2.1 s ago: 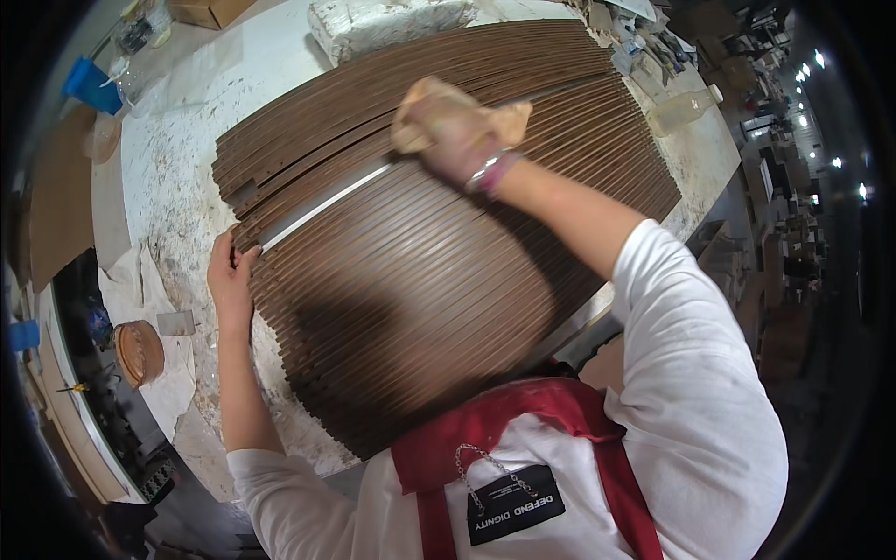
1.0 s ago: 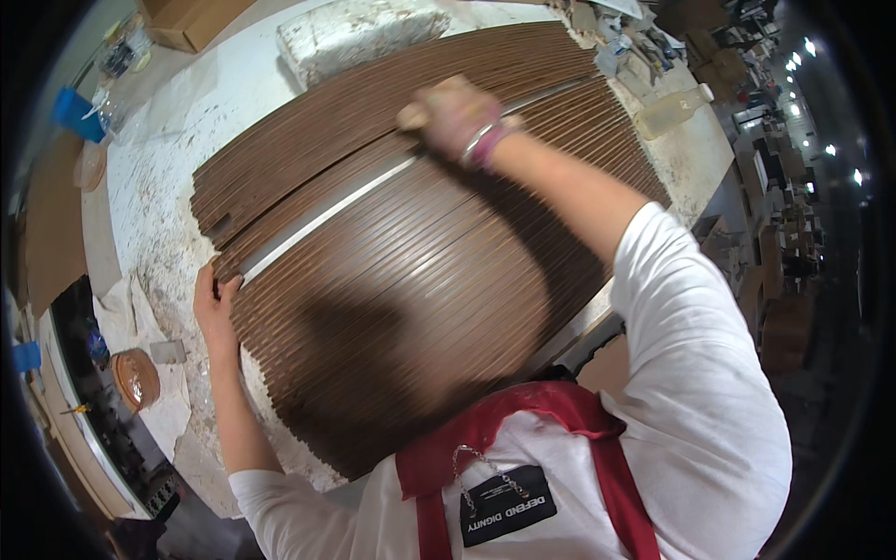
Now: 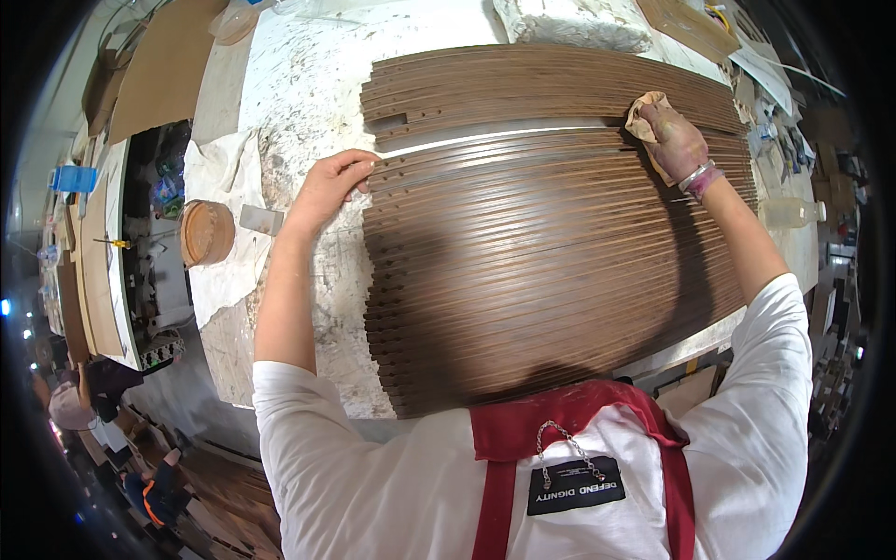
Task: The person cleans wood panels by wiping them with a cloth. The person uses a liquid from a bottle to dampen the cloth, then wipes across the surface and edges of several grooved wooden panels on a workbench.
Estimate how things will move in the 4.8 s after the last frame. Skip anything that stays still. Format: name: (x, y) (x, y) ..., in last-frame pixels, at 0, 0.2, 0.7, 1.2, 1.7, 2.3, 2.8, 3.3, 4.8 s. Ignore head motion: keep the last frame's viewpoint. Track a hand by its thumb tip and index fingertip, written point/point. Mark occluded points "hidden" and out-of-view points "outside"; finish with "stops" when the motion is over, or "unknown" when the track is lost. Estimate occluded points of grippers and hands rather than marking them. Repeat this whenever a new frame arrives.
tan wiping cloth: (647, 123) (585, 108) (570, 108) (441, 122) (413, 124) (452, 131) (398, 136) (427, 128) (422, 123)
small bunch of grooved brown wooden slats: (511, 148) (496, 149) (502, 133) (483, 127) (477, 127) (552, 133) (549, 140) (556, 135) (562, 140)
left hand: (369, 162)/(379, 161) (368, 151)/(378, 152) (382, 162)/(385, 141) (405, 151)/(399, 133) (414, 148)/(410, 131) (391, 163)/(394, 146) (385, 164)/(389, 145) stops
right hand: (646, 133)/(639, 112) (590, 129)/(578, 111) (561, 108)/(556, 100) (453, 126)/(437, 127) (427, 133)/(406, 134) (455, 153)/(438, 146) (403, 156)/(380, 154) (440, 145)/(412, 147) (416, 150)/(401, 154)

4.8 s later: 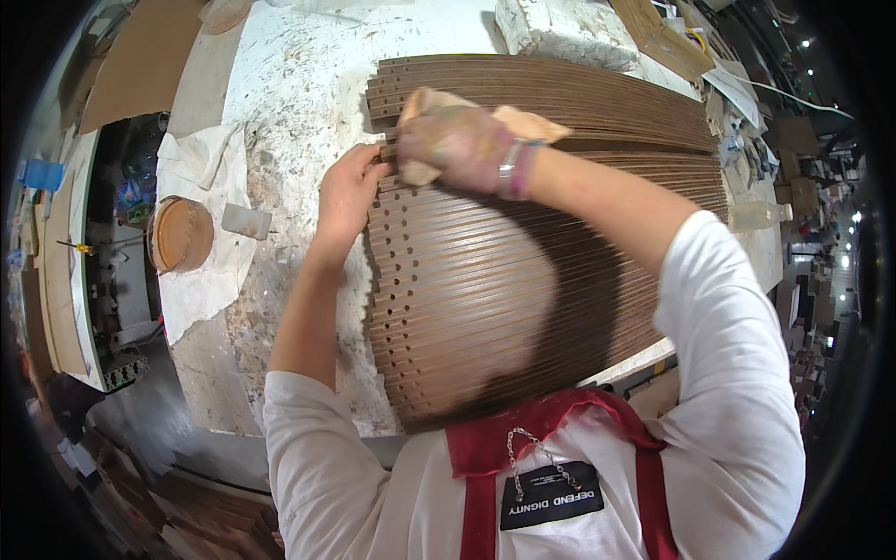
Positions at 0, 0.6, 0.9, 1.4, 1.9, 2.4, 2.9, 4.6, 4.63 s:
tan wiping cloth: (431, 126) (503, 123) (643, 131) (696, 179) (605, 132) (661, 119) (648, 106) (669, 122) (691, 129)
small bunch of grooved brown wooden slats: (560, 151) (581, 142) (534, 135) (593, 139) (613, 130) (582, 135) (582, 135) (613, 136) (616, 135)
left hand: (383, 165)/(384, 151) (367, 170)/(364, 162) (352, 180)/(353, 164) (440, 155)/(417, 115) (525, 129)/(522, 109) (490, 80)/(473, 44) (443, 79)/(421, 54) (500, 144)/(482, 131) (500, 143)/(482, 130)
right hand: (422, 153)/(407, 156) (490, 142)/(479, 142) (643, 141)/(635, 129) (703, 169)/(707, 154) (581, 153)/(577, 133) (665, 115)/(662, 102) (649, 118)/(649, 103) (658, 132)/(650, 127) (668, 134)/(660, 129)

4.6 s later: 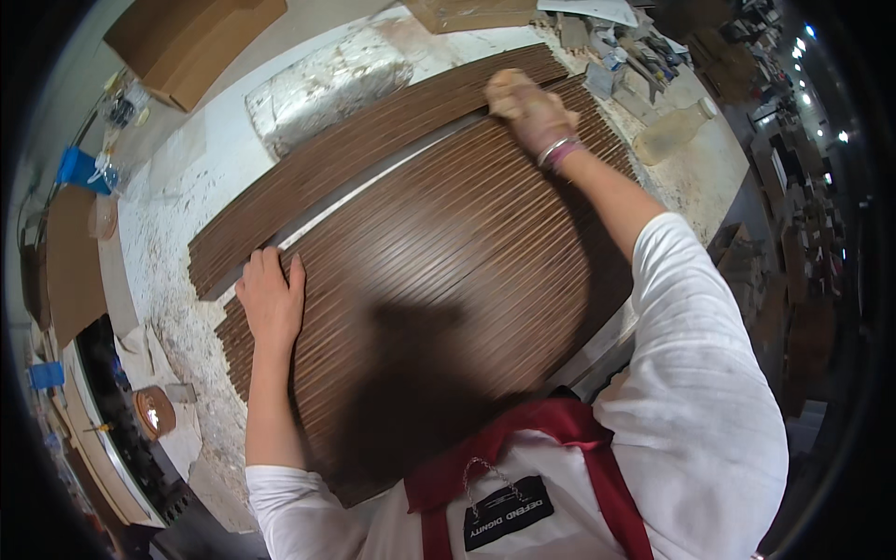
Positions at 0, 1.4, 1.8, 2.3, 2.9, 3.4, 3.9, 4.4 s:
tan wiping cloth: (508, 92) (534, 87) (414, 93) (360, 151) (638, 155) (578, 263) (624, 236) (674, 242)
small bunch of grooved brown wooden slats: (403, 174) (431, 169) (751, 184) stops
left hand: (294, 262)/(278, 258) (279, 266)/(263, 267) (233, 213)/(219, 207) (244, 204)/(229, 210) (236, 202)/(221, 205) (499, 230)/(493, 208) (631, 185)/(621, 176) (678, 199)/(665, 185)
right hand: (480, 119)/(472, 118) (528, 97)/(516, 92) (420, 107)/(404, 107) (349, 177)/(347, 181) (650, 135)/(635, 124) (624, 246)/(573, 233) (688, 214)/(670, 199) (703, 221)/(688, 204)

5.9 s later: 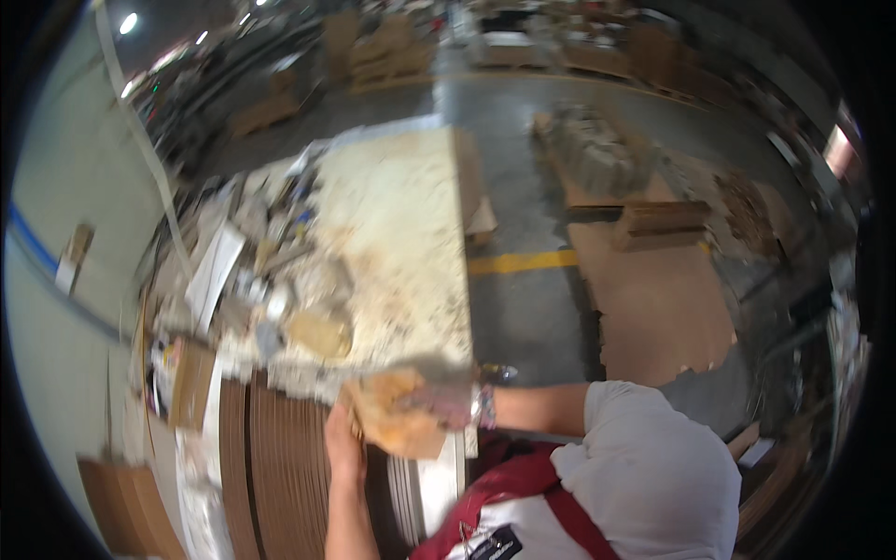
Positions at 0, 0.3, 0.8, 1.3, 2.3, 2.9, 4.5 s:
tan wiping cloth: (395, 412) (382, 346) (270, 310) (362, 278) (390, 354) (393, 334) outside
clear plastic bottle with white cap: (314, 328) (314, 328) (308, 341) (340, 320) (310, 373) (328, 356) (297, 364)
small bunch of grooved brown wooden slats: (262, 476) (262, 476) (262, 476) (262, 476) (262, 476) (262, 476) outside
left hand: (343, 398)/(359, 388) (304, 398)/(313, 388) (329, 341)/(301, 319) (341, 350)/(315, 316) (294, 388)/(303, 350) (326, 372)/(324, 336) outside
right hand: (425, 422)/(393, 407) (391, 322)/(361, 319) (283, 330)/(256, 306) (376, 278)/(360, 259) (398, 314)/(372, 330) (409, 295)/(380, 308) outside

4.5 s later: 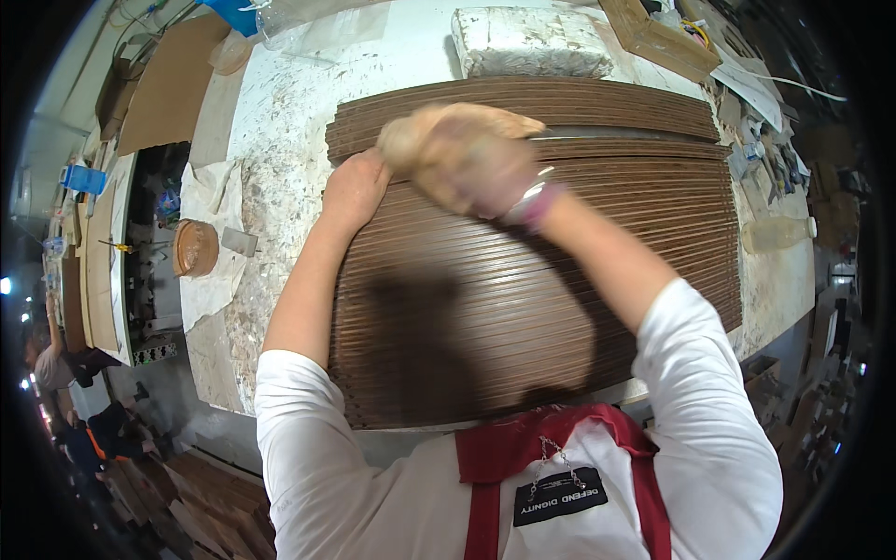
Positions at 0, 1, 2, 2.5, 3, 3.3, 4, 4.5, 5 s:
tan wiping cloth: (445, 147) (594, 143) (448, 136) (619, 133) (616, 129) (652, 142) (633, 135) (652, 131) (679, 137)
small bunch of grooved brown wooden slats: (553, 150) (477, 157) (502, 153) (536, 157) (532, 161) (548, 152) (541, 158) (570, 154) (585, 158)
left hand: (391, 161)/(382, 168) (333, 169)/(349, 180) (346, 166)/(353, 166) (367, 166)/(363, 161) (468, 147)/(449, 156) (477, 148)/(459, 154) (455, 148)/(438, 159) (555, 150)/(534, 142) (549, 145)/(524, 145)
right hand: (439, 167)/(445, 147) (605, 154)/(605, 114) (434, 168)/(440, 160) (608, 140)/(605, 141) (593, 135)/(590, 142) (633, 152)/(633, 154) (609, 156)/(608, 146) (633, 152)/(627, 136) (666, 147)/(662, 145)

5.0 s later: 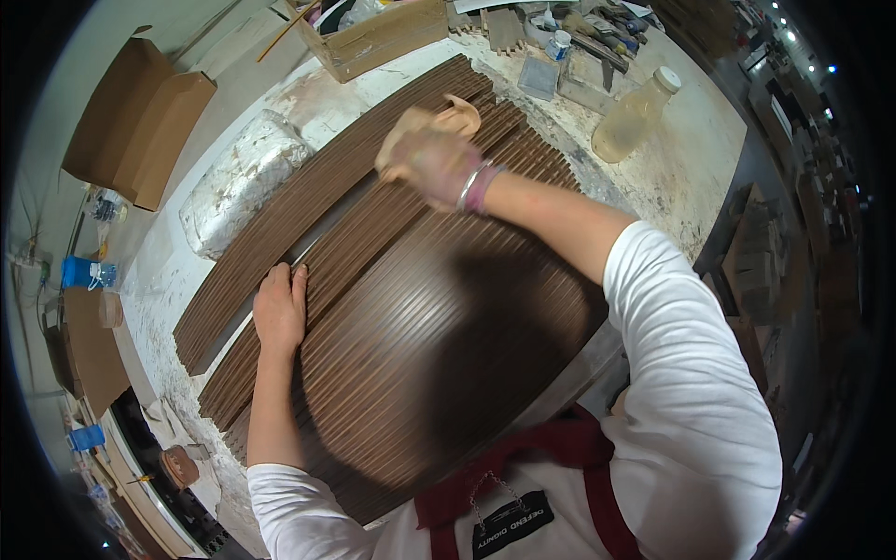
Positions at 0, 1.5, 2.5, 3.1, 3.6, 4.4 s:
tan wiping cloth: (420, 137) (407, 147) (448, 122) (412, 151) (480, 106) (453, 80)
left hand: (301, 270)/(291, 280) (303, 275)/(289, 285) (310, 267)/(296, 277) (308, 274)/(294, 284) (308, 281)/(295, 287) (240, 265)/(226, 263)
right hand: (410, 163)/(408, 162) (402, 189)/(397, 192) (425, 140)/(422, 143) (388, 183)/(390, 180) (453, 119)/(456, 116) (456, 86)/(451, 94)

